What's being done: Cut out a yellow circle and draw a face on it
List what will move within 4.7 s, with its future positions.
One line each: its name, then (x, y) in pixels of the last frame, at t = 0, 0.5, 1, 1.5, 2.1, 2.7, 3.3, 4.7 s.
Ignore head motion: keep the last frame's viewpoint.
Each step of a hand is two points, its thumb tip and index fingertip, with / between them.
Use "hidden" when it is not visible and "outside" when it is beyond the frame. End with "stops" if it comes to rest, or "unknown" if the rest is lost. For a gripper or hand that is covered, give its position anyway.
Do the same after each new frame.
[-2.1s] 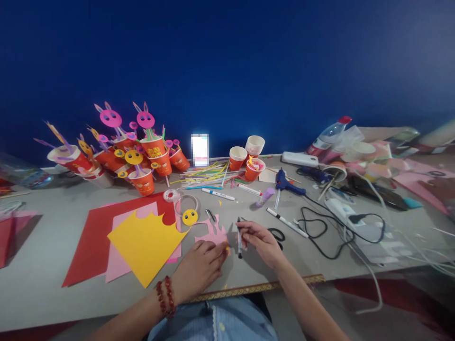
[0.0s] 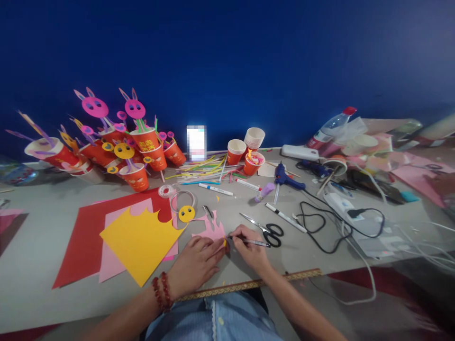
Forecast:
black-tipped pen: (249, 242) (247, 241) (246, 242) (246, 242) (247, 247) (247, 259) (252, 259) (247, 264)
left hand: (220, 270)/(227, 249) (220, 270)/(227, 249) (220, 270)/(227, 249) (220, 269)/(227, 249) (220, 269)/(226, 249) (220, 269)/(226, 250) (221, 269)/(227, 249) (221, 242)/(226, 246)
right hand: (236, 237)/(232, 242) (235, 236)/(231, 242) (233, 237)/(229, 241) (233, 238)/(229, 241) (234, 241)/(231, 245) (235, 250)/(233, 256) (239, 248)/(233, 240) (235, 258)/(233, 257)

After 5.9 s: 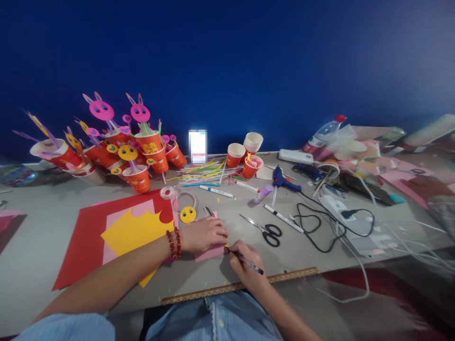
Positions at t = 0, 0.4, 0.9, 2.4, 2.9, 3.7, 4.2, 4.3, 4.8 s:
black-tipped pen: (244, 260) (246, 264) (248, 266) (241, 229) (239, 233) stops
left hand: (220, 243)/(227, 246) (219, 244)/(227, 245) (220, 243)/(226, 245) (218, 257)/(227, 248) stops
right hand: (234, 253)/(231, 256) (235, 256)/(233, 260) (239, 256)/(232, 251) (234, 237)/(230, 241) stops

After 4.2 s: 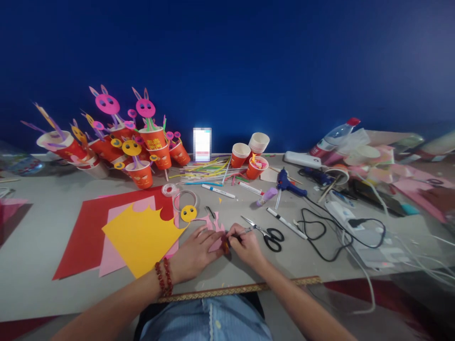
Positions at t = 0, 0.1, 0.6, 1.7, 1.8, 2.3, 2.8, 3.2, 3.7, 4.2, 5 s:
right hand: (232, 238)/(229, 242) (232, 238)/(229, 242) (232, 238)/(228, 242) (232, 235)/(228, 238) (232, 235)/(229, 238) (231, 228)/(224, 224) (230, 229)/(223, 225) (229, 228)/(221, 224) (229, 232)/(219, 224) (229, 232)/(219, 225) (236, 233)/(230, 232)

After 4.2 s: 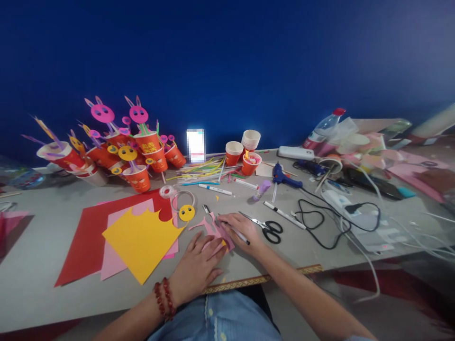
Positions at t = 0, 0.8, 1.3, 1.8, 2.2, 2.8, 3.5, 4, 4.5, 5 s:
black-tipped pen: (235, 230) (245, 228) (245, 233) (242, 233) (242, 233) (242, 234) (242, 236) (243, 239) (244, 241) (247, 245)
right hand: (227, 227)/(217, 220) (233, 227)/(227, 227) (234, 234)/(233, 240) (230, 232)/(227, 233) (230, 231)/(227, 233) (232, 234)/(231, 239) (230, 235)/(228, 240) (230, 237)/(229, 241) (231, 240)/(230, 244) (234, 243)/(233, 247)

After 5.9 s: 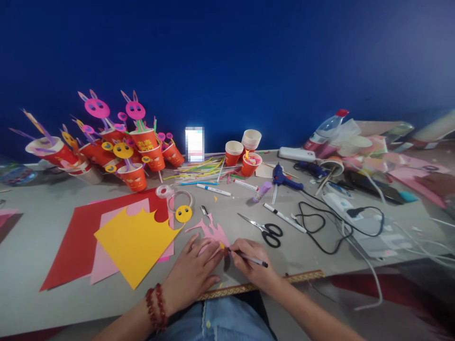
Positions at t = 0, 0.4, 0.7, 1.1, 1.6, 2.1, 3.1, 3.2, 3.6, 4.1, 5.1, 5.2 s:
black-tipped pen: (247, 257) (253, 266) (254, 256) (245, 262) (244, 264) (258, 264) (248, 272) (247, 272) (251, 273) (236, 230) (233, 233) (233, 233)
left hand: (220, 281)/(226, 252) (219, 275)/(225, 253) (217, 260)/(225, 254) (215, 250)/(225, 252) (215, 250)/(225, 252) (215, 251)/(226, 252) (218, 281)/(231, 265) (221, 283)/(233, 265) (224, 283)/(231, 258) (223, 283)/(229, 267) stops
right hand: (234, 251)/(233, 257) (240, 259)/(238, 266) (239, 255)/(237, 258) (232, 257)/(230, 261) (232, 257)/(229, 263) (242, 257)/(238, 259) (237, 258)/(228, 258) (237, 258)/(229, 258) (239, 257)/(228, 253) (228, 241)/(227, 244) stops

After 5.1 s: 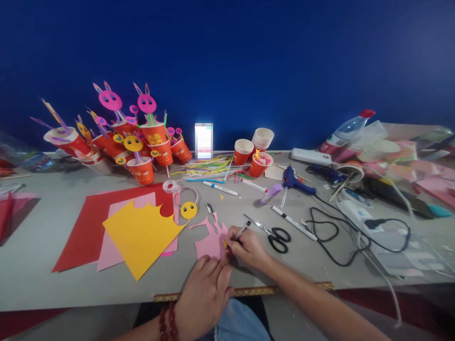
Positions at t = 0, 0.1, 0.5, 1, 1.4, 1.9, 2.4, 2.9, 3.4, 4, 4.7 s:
black-tipped pen: (238, 234) (238, 234) (238, 234) (239, 233) (239, 232) (239, 231) (240, 232) (240, 231) (246, 230) (251, 232) (249, 229)
jagged pink paper scrap: (213, 243) (213, 243) (213, 243) (213, 243) (213, 243) (213, 243) (213, 243) (213, 243) (213, 243) (220, 240) (224, 249)
small yellow paper piece: (225, 244) (225, 244) (225, 244) (225, 244) (225, 244) (225, 244) (225, 244) (225, 244) (225, 244) (221, 263) (216, 267)
left hand: (227, 284)/(232, 271) (228, 286)/(232, 271) (228, 287)/(232, 272) (229, 287)/(232, 273) (230, 289)/(232, 273) (231, 290)/(232, 273) (230, 289)/(232, 274) (230, 289)/(232, 274) (229, 288)/(232, 272) (217, 269)/(224, 257) (213, 265)/(215, 264)
right hand: (231, 242)/(229, 247) (231, 242)/(229, 247) (232, 240)/(229, 245) (231, 238)/(229, 244) (231, 237)/(230, 243) (230, 235)/(229, 242) (230, 233)/(227, 240) (230, 234)/(228, 241) (236, 228)/(231, 232) (245, 225)/(235, 219) (248, 224)/(237, 214)

